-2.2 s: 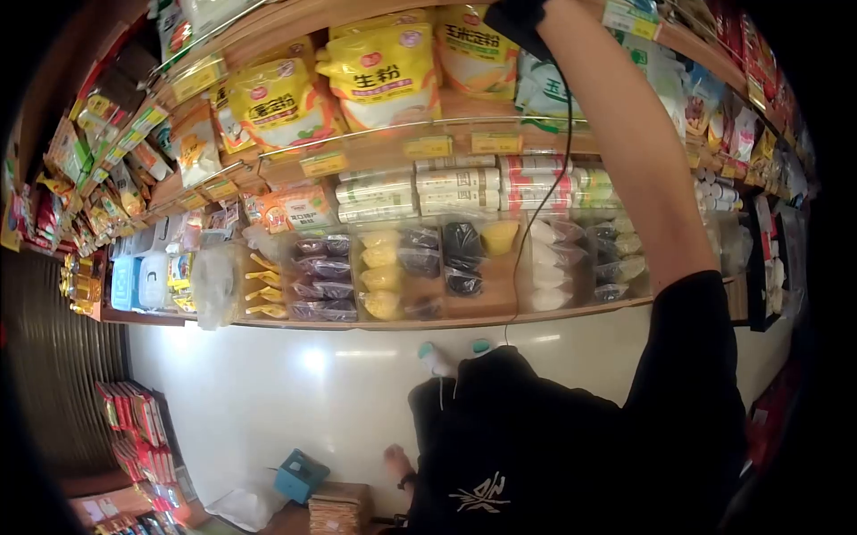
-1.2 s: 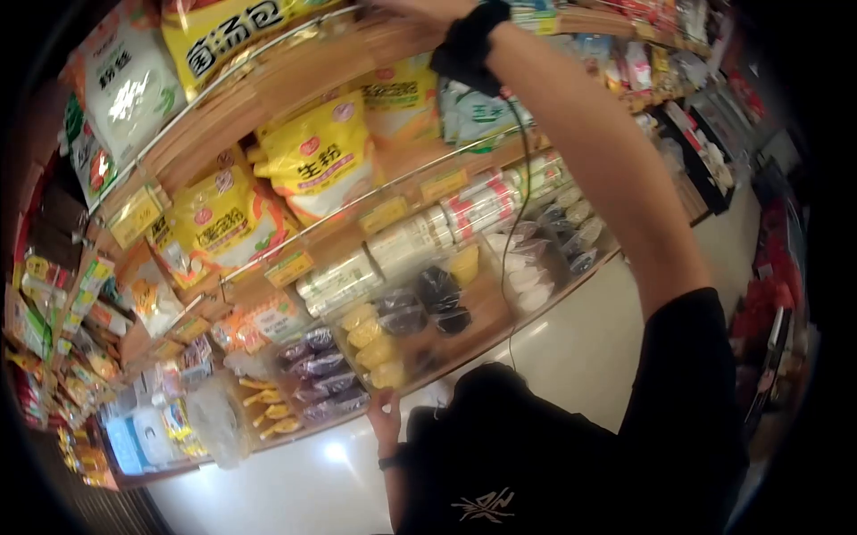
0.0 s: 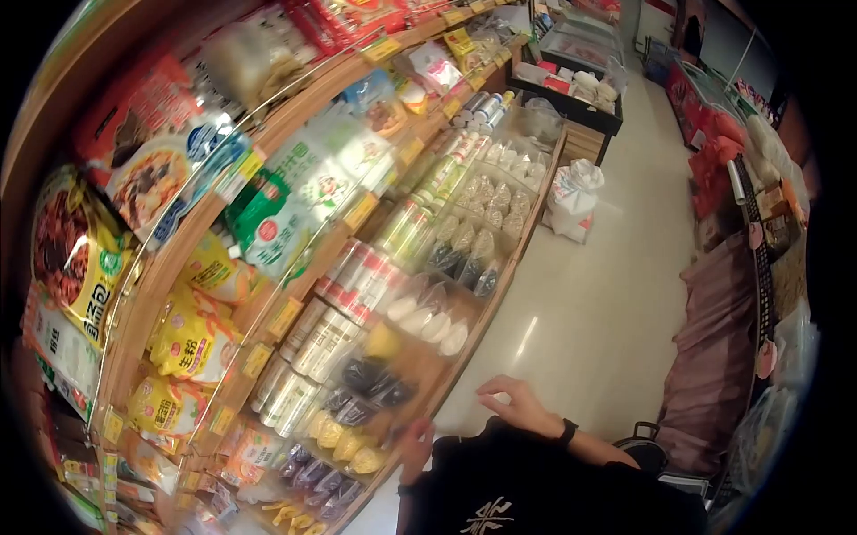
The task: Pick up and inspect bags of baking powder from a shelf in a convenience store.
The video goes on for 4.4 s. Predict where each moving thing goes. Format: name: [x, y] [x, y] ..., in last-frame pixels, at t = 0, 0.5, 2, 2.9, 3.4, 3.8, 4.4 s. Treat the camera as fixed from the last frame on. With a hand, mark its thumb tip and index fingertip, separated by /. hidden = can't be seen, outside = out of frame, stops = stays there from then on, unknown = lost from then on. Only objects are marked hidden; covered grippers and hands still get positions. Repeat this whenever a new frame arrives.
yellow baking powder bag: [463, 48] [463, 48] [463, 48] [463, 48] [462, 46] [481, 32] [562, 105]
left hand: [432, 427]/[429, 421] [534, 366]/[528, 361] [524, 233]/[519, 233] [463, 75]/[452, 72] [472, 62]/[462, 63] [484, 42]/[480, 45] [573, 124]/[558, 133]
right hand: [483, 400]/[484, 397] [608, 325]/[606, 325] [548, 201]/[544, 197] [488, 77]/[485, 73] [475, 54]/[473, 47] [493, 33]/[485, 32] [585, 113]/[559, 107]

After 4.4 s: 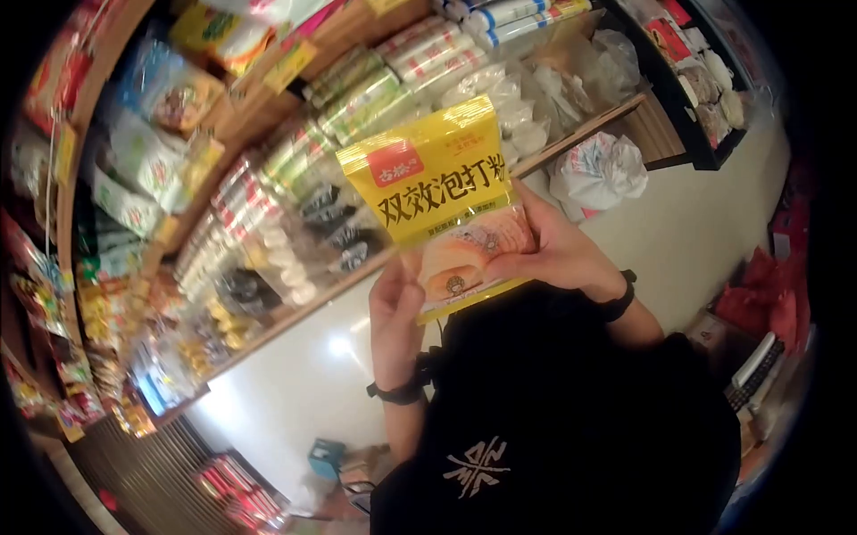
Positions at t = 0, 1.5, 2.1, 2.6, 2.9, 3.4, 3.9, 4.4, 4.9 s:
yellow baking powder bag: [439, 207] [330, 376] [334, 311] [372, 318] [413, 368] [525, 484] [542, 517] [488, 530] outside
left hand: [411, 282]/[412, 239] [383, 391]/[369, 385] [391, 345]/[376, 336] [433, 341]/[419, 343] [474, 368]/[446, 374] [546, 462]/[526, 465] [558, 512]/[544, 519] [511, 527]/[504, 526] outside/[497, 532]
right hand: [486, 271]/[471, 176] [379, 369]/[369, 356] [386, 295]/[374, 287] [414, 294]/[408, 291] [443, 340]/[435, 340] [544, 457]/[523, 477] [565, 501]/[531, 509] [498, 518]/[484, 523] [488, 534]/outside

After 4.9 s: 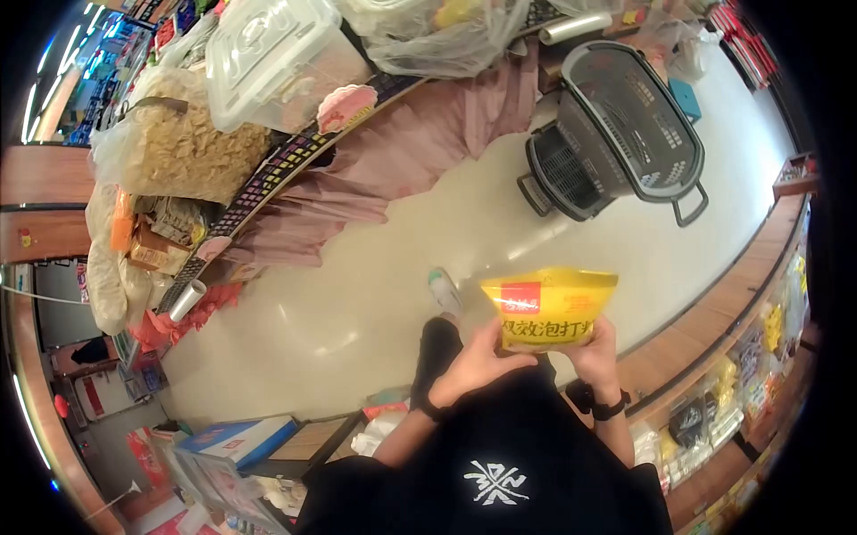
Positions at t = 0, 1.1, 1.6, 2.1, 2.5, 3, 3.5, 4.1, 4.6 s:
yellow baking powder bag: [548, 312] [288, 192] [224, 73] [225, 69] [248, 73] [246, 74] [238, 82] [224, 77] [244, 61]
left hand: [532, 360]/[528, 320] [280, 177]/[281, 149] [278, 73]/[280, 64] [263, 71]/[259, 72] [256, 84]/[247, 82] [227, 80]/[236, 74] [253, 100]/[253, 91] [212, 86]/[209, 75] [223, 76]/[223, 60]
right hand: [548, 341]/[560, 311] [298, 187]/[295, 147] [241, 55]/[235, 38] [244, 53]/[242, 42] [250, 75]/[250, 64] [260, 82]/[249, 65] [238, 69]/[234, 47] [236, 65]/[231, 61] [253, 55]/[256, 71]

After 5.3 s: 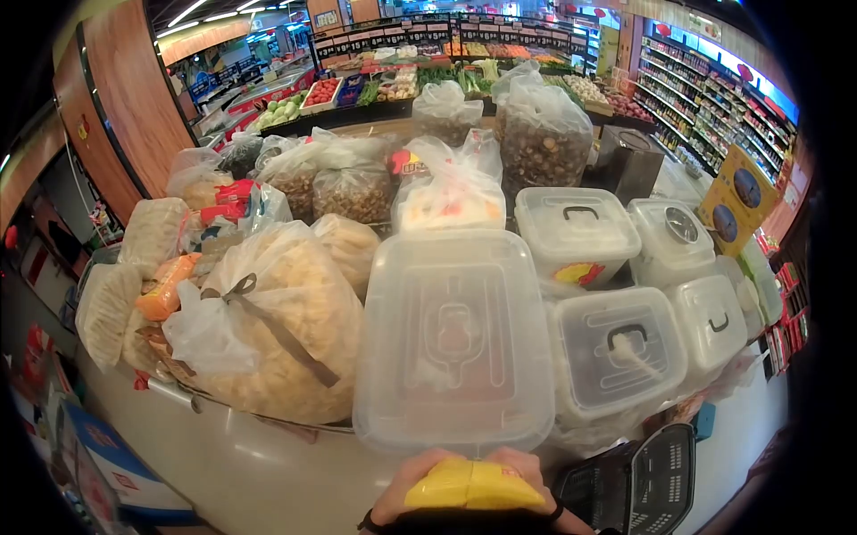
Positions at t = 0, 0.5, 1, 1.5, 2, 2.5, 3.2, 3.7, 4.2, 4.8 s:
yellow baking powder bag: [473, 486] [485, 469] [479, 451] [478, 442] [474, 408] [465, 388] [465, 387] [463, 403] hidden hidden
left hand: [457, 488]/[463, 468] [448, 477]/[449, 455] [448, 466]/[445, 443] [455, 455]/[452, 433] [449, 441]/[438, 420] [461, 447]/[445, 403] [459, 458]/[464, 416] [438, 444]/[441, 427] outside unknown
right hand: [486, 483]/[480, 469] [486, 478]/[480, 451] [493, 455]/[494, 434] [486, 454]/[485, 430] [481, 448]/[496, 404] [476, 446]/[490, 402] [479, 498]/[485, 491] outside outside unknown

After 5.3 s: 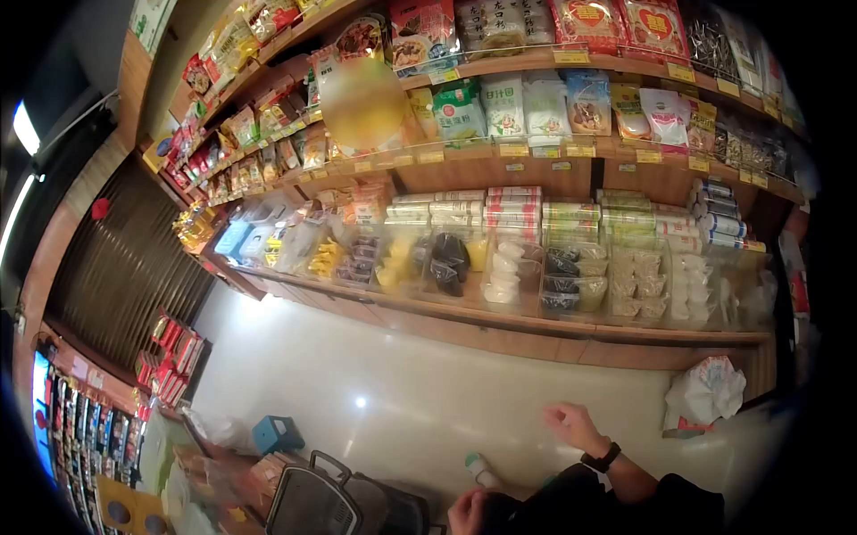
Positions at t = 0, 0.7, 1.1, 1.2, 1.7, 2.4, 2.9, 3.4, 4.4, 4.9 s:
yellow baking powder bag: [702, 127] [702, 127] [702, 127] [702, 127] [702, 127] [702, 127] [702, 127] [702, 127] [704, 125] [729, 126]
left hand: [479, 495]/[482, 491] [419, 414]/[423, 411] [467, 365]/[469, 363] [487, 349]/[489, 347] [545, 309]/[547, 310] [564, 272]/[566, 272] [643, 239]/[644, 235] [705, 156]/[702, 145] [708, 143]/[703, 131] [695, 173]/[677, 149]
right hand: [548, 416]/[547, 411] [479, 412]/[482, 401] [496, 368]/[499, 355] [516, 352]/[518, 341] [567, 310]/[571, 304] [567, 285]/[570, 279] [647, 231]/[646, 226] [714, 132]/[718, 127] [709, 135]/[714, 142] [739, 135]/[744, 147]

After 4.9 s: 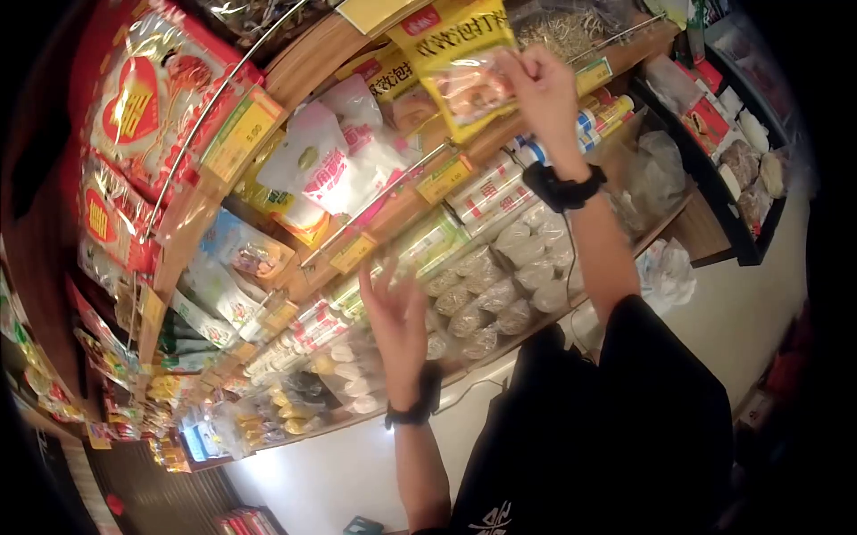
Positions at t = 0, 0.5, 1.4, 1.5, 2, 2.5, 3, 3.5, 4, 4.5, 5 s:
yellow baking powder bag: [462, 64] [504, 410] outside outside outside outside outside outside hidden hidden hidden
left hand: [419, 291]/[364, 264] [527, 439]/[505, 427] outside outside outside outside outside unknown
right hand: [501, 61]/[528, 84] [545, 410]/[543, 395] outside outside outside outside outside outside unknown

